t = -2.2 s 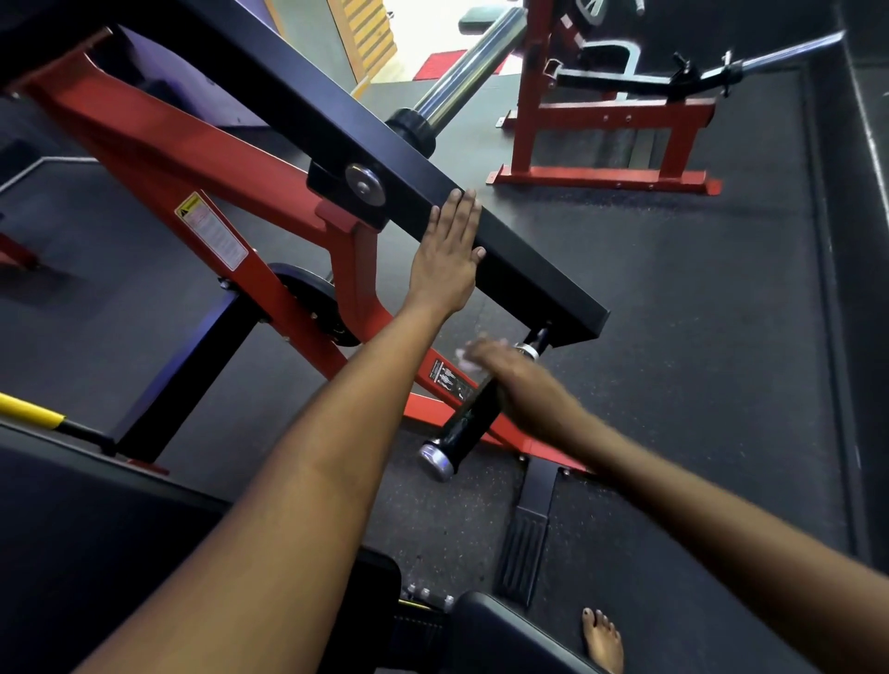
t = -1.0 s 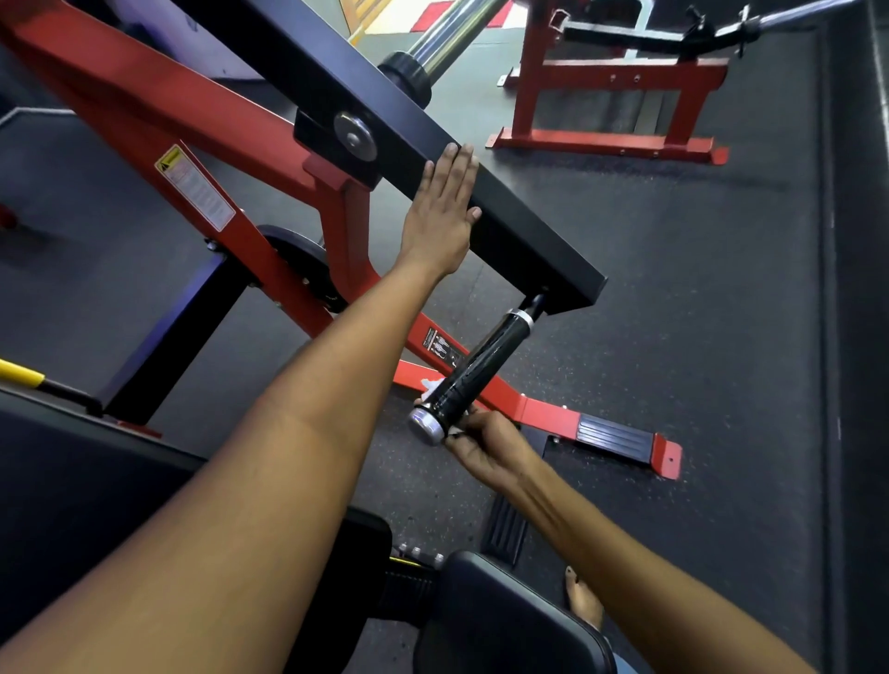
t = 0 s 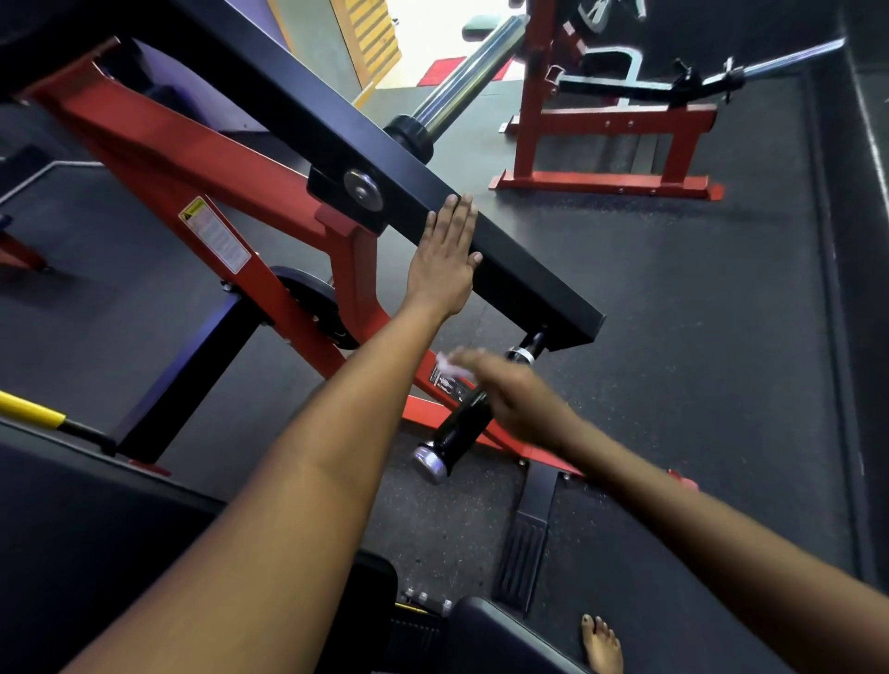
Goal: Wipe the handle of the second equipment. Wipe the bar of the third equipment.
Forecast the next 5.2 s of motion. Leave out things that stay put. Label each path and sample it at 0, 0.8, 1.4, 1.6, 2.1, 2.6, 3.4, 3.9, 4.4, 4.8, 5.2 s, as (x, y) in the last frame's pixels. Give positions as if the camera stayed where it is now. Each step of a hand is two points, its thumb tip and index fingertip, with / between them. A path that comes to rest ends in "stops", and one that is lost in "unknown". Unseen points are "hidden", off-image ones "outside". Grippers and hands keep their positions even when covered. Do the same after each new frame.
crumpled white wipe: (453, 366) (455, 363) (399, 459) (488, 359) (439, 395) (422, 447) (768, 423) outside outside outside outside
left hand: (475, 246)/(465, 200) (474, 248)/(465, 200) (474, 248)/(464, 201) (474, 248)/(465, 201) (475, 247)/(464, 200) (472, 251)/(463, 204) (625, 403)/(612, 354) outside outside outside (839, 19)/(812, 11)
right hand: (490, 374)/(457, 357) (472, 360)/(456, 361) (428, 434)/(399, 437) (502, 360)/(485, 352) (456, 396)/(434, 381) (432, 440)/(413, 440) (773, 426)/(796, 438) outside outside outside outside

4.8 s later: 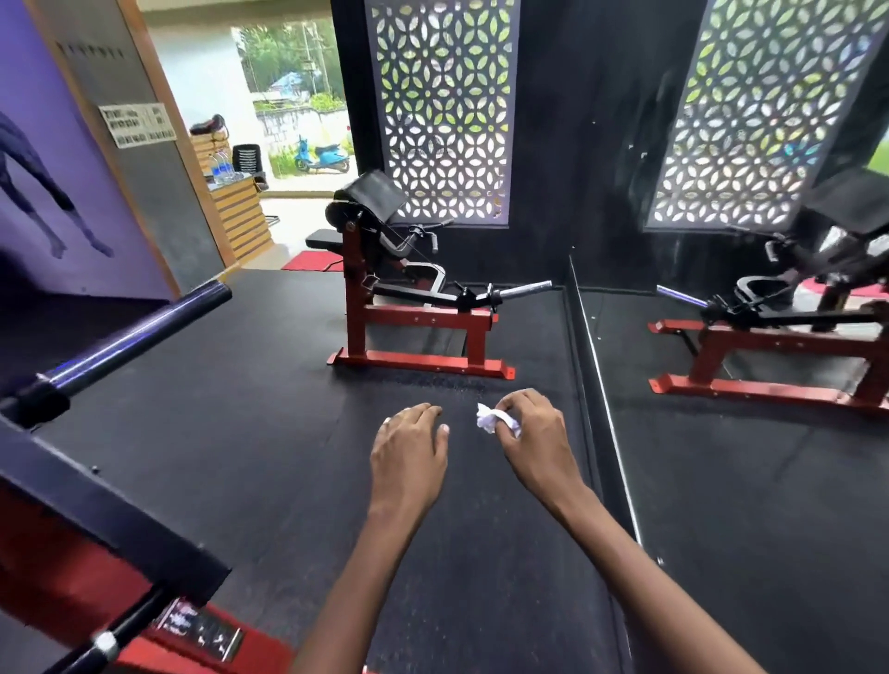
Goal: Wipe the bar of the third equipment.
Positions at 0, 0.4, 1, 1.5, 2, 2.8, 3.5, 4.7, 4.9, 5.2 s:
crumpled white wipe: (495, 418) (454, 312) (361, 235) (264, 223) (153, 220) outside outside hidden hidden hidden
left hand: (442, 413)/(436, 394) (419, 314)/(411, 304) (336, 245)/(326, 243) (244, 229)/(234, 229) (141, 229)/(129, 229) outside outside unknown
right hand: (490, 411)/(496, 409) (452, 308)/(454, 306) (356, 226)/(359, 237) (260, 221)/(265, 223) (148, 217)/(153, 222) outside outside unknown

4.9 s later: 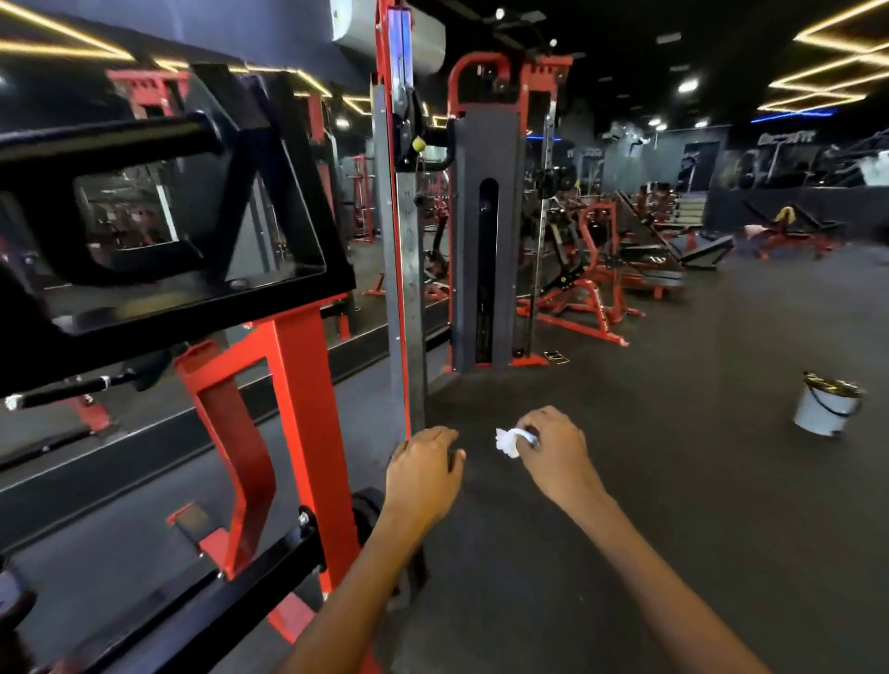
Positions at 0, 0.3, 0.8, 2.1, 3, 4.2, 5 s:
crumpled white wipe: (513, 441) (510, 349) (479, 290) (372, 206) (376, 201) (396, 193) (388, 198)
left hand: (458, 448)/(458, 432) (461, 349)/(458, 341) (442, 228)/(433, 213) (381, 224)/(386, 205) (382, 197)/(377, 197) (366, 215)/(365, 197) (358, 217)/(367, 197)
right hand: (523, 437)/(517, 435) (517, 338)/(512, 338) (483, 286)/(480, 286) (389, 217)/(379, 203) (378, 214)/(377, 202) (407, 204)/(399, 190) (400, 206)/(390, 192)

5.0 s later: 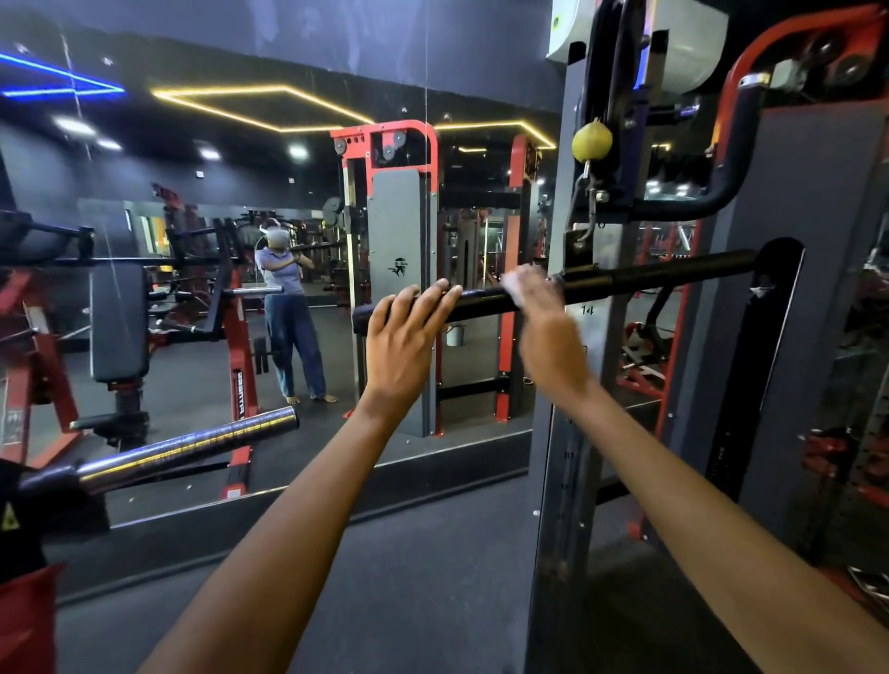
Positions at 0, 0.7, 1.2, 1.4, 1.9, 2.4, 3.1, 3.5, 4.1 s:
crumpled white wipe: (514, 285) (547, 283) (482, 290) (540, 283) (494, 288) (531, 282) (556, 277) (569, 265) (585, 272)
black straight cable bar: (581, 285) (571, 286) (571, 284) (567, 283) (569, 283) (567, 283) (569, 287) (560, 286) (560, 288)
left hand: (426, 327)/(447, 282) (448, 303)/(438, 278) (452, 285)/(434, 311) (446, 289)/(436, 296) (426, 333)/(436, 293) (426, 310)/(428, 280) (538, 285)/(520, 269) (528, 289)/(514, 272) (525, 286)/(514, 273)
right hand: (544, 309)/(522, 271) (570, 305)/(552, 270) (517, 311)/(486, 289) (570, 299)/(550, 268) (535, 310)/(503, 287) (573, 298)/(538, 267) (606, 302)/(584, 268) (600, 291)/(583, 255) (620, 298)/(602, 263)

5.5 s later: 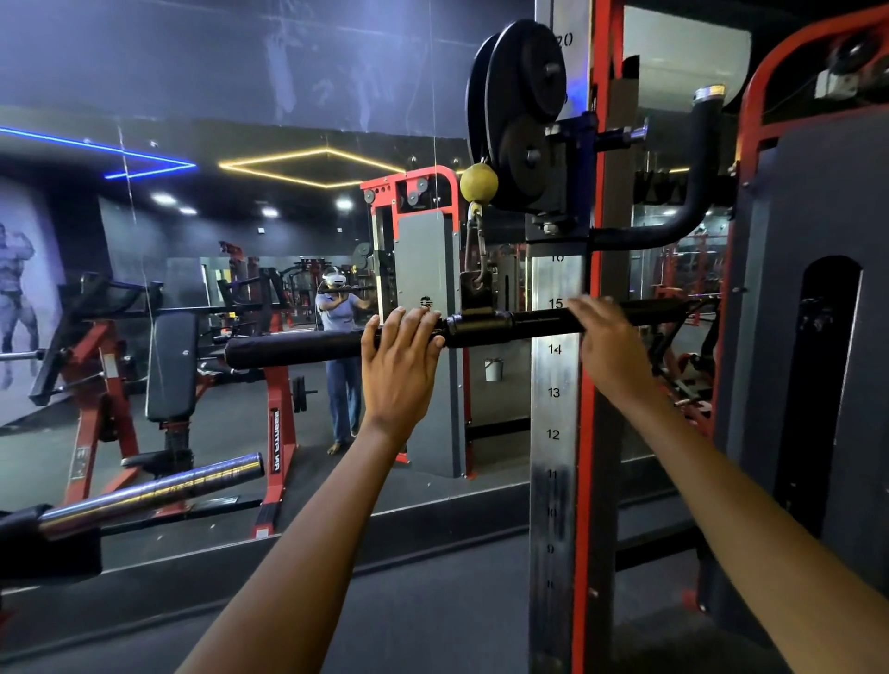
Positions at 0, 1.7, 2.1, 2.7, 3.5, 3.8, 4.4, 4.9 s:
crumpled white wipe: (571, 304) (668, 310) (596, 326) (551, 341) (673, 322) (548, 353) (540, 308) (527, 299)
black straight cable bar: (476, 329) (471, 329) (476, 328) (497, 328) (504, 330) (505, 328) (486, 330) (477, 331)
left hand: (432, 335)/(427, 315) (426, 326)/(424, 312) (431, 332)/(429, 319) (450, 337)/(450, 323) (453, 336)/(453, 317) (456, 342)/(456, 317) (437, 335)/(439, 317) (433, 331)/(433, 319)
right hand: (606, 326)/(585, 299) (659, 328)/(659, 323) (585, 329)/(579, 334) (567, 333)/(563, 329) (691, 317)/(685, 306) (570, 341)/(560, 332) (596, 334)/(583, 284) (553, 328)/(537, 286)

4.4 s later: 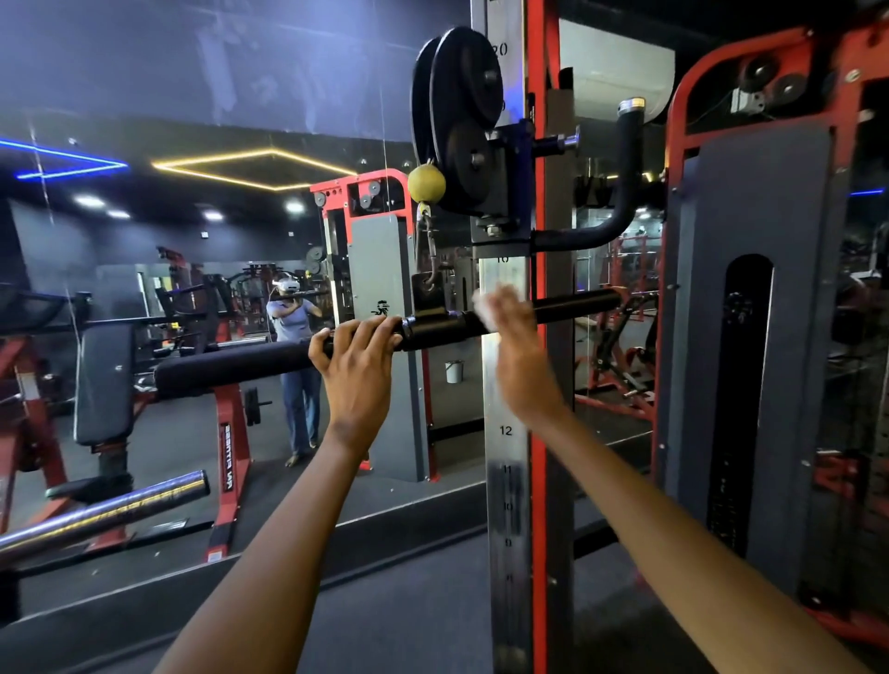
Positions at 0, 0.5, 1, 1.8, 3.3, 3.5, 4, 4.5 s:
crumpled white wipe: (485, 307) (472, 299) (454, 314) (585, 293) (554, 379) (557, 327) (518, 339) (441, 309)
left hand: (384, 337)/(386, 320) (380, 334)/(380, 322) (381, 330)/(381, 324) (386, 331)/(391, 324) (396, 338)/(402, 329) (394, 339)/(401, 325) (345, 342)/(338, 328) (304, 347)/(305, 331)
right hand: (538, 331)/(524, 283) (498, 326)/(481, 287) (494, 329)/(478, 300) (587, 294)/(578, 305) (553, 385)/(564, 366) (564, 313)/(564, 298) (504, 341)/(509, 319) (464, 324)/(445, 296)

